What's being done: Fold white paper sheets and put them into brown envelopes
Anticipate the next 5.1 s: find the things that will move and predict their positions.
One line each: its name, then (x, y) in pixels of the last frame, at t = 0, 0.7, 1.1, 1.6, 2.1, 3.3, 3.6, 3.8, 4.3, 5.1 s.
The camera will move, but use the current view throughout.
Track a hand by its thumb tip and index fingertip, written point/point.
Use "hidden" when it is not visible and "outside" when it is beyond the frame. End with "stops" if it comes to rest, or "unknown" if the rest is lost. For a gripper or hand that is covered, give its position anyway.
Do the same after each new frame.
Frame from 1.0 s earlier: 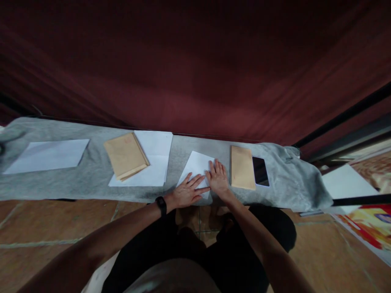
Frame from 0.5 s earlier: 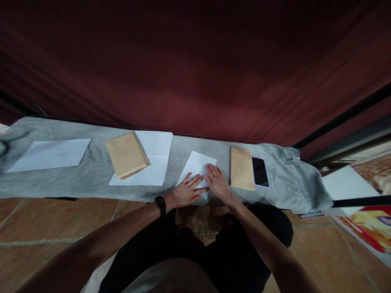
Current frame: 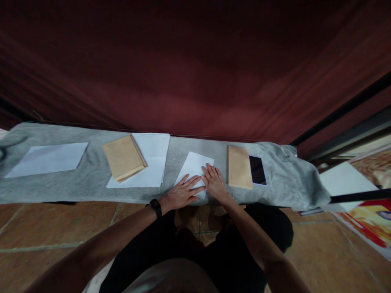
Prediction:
folded white paper sheet: (194, 174) (197, 174) (196, 174) (194, 173) (200, 162) (194, 177) stops
left hand: (197, 199)/(204, 189) (199, 174)/(200, 164) (190, 165)/(188, 158) (189, 164)/(187, 165) (195, 153)/(192, 154) (200, 176)/(205, 169) (201, 172)/(206, 164) (193, 169)/(197, 160) (182, 181)/(188, 172) (171, 191)/(188, 183)
right hand: (203, 178)/(203, 168) (203, 177)/(205, 167) (202, 177)/(205, 167) (202, 177)/(205, 167) (214, 164)/(214, 158) (206, 196)/(197, 181) (205, 196)/(198, 182) (204, 194)/(198, 182) (205, 191)/(198, 181) (200, 177)/(197, 169)

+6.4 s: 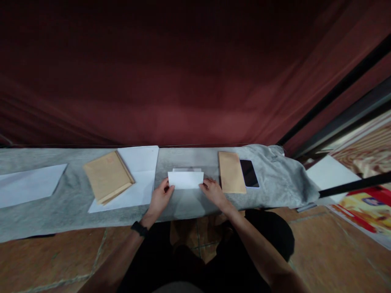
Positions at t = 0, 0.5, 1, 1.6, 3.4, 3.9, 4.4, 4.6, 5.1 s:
folded white paper sheet: (186, 179) (186, 178) (187, 178) (187, 179) (187, 177) (201, 169) (189, 181) stops
left hand: (173, 186)/(172, 180) (175, 183)/(172, 172) (180, 185)/(182, 176) (182, 188)/(177, 176) unknown
right hand: (200, 185)/(200, 187) (202, 183)/(203, 172) (193, 186)/(193, 177) (193, 191)/(199, 178) (189, 192)/(195, 178) (204, 173)/(197, 175) unknown

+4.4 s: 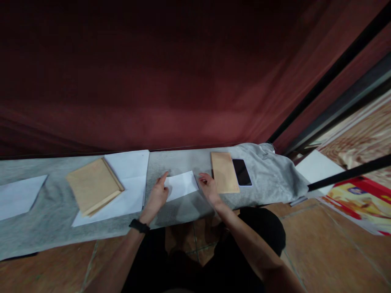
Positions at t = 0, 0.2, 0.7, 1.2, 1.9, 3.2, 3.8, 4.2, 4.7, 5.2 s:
left hand: (166, 188)/(167, 173) (168, 188)/(171, 175) (178, 197)/(174, 185) (179, 196)/(177, 183) (184, 191)/(183, 178) (181, 194)/(182, 181) (172, 193)/(168, 181) (187, 209)/(186, 194) (181, 209)/(182, 194) (178, 213)/(174, 196)

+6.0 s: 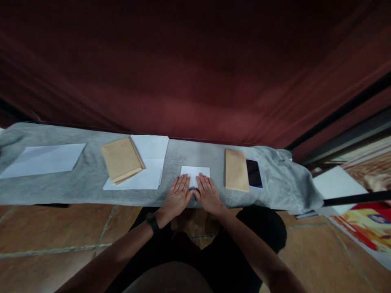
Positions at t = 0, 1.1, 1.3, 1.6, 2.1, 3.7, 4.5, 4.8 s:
left hand: (192, 192)/(192, 179) (202, 181)/(202, 169) (203, 181)/(203, 170) (197, 181)/(196, 169) (196, 180)/(193, 169) (190, 172)/(192, 165) (194, 178)/(191, 176) (195, 180)/(194, 179)
right hand: (195, 192)/(197, 178) (204, 184)/(207, 173) (204, 184)/(207, 173) (203, 183)/(206, 173) (200, 186)/(203, 175) (208, 184)/(209, 174) (214, 173)/(214, 168) (210, 177)/(208, 177)

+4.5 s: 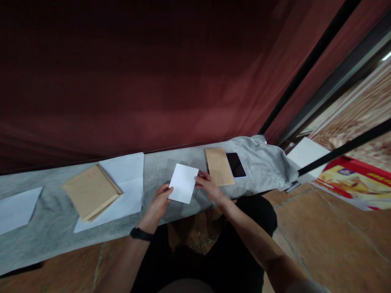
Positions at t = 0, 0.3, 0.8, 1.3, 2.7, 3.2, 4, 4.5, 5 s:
folded white paper sheet: (183, 183) (185, 186) (182, 184) (179, 187) (181, 187) (179, 193) (179, 186) (188, 180) (184, 189)
left hand: (175, 189)/(174, 187) (178, 190)/(177, 189) (175, 183)/(173, 186) (183, 186)/(188, 183) (184, 197)/(184, 184) (171, 196)/(170, 187) (168, 182)/(165, 183) (179, 185)/(177, 180) unknown
right hand: (195, 178)/(196, 172) (192, 183)/(191, 183) (191, 185)/(193, 188) unknown

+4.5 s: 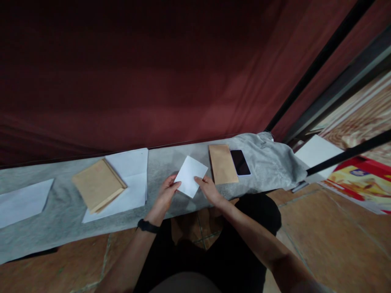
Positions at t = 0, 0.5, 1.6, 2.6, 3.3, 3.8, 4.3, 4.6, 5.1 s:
folded white paper sheet: (191, 177) (187, 185) (185, 186) (185, 186) (183, 187) (184, 179) (183, 180) (184, 188) (186, 186)
right hand: (194, 176)/(192, 179) (200, 180)/(199, 178) (192, 185)/(193, 174) (192, 186)/(197, 173) (190, 189)/(191, 176) (193, 191)/(186, 179) (194, 178)/(192, 180) (196, 182)/(197, 186) (199, 182)/(199, 184)

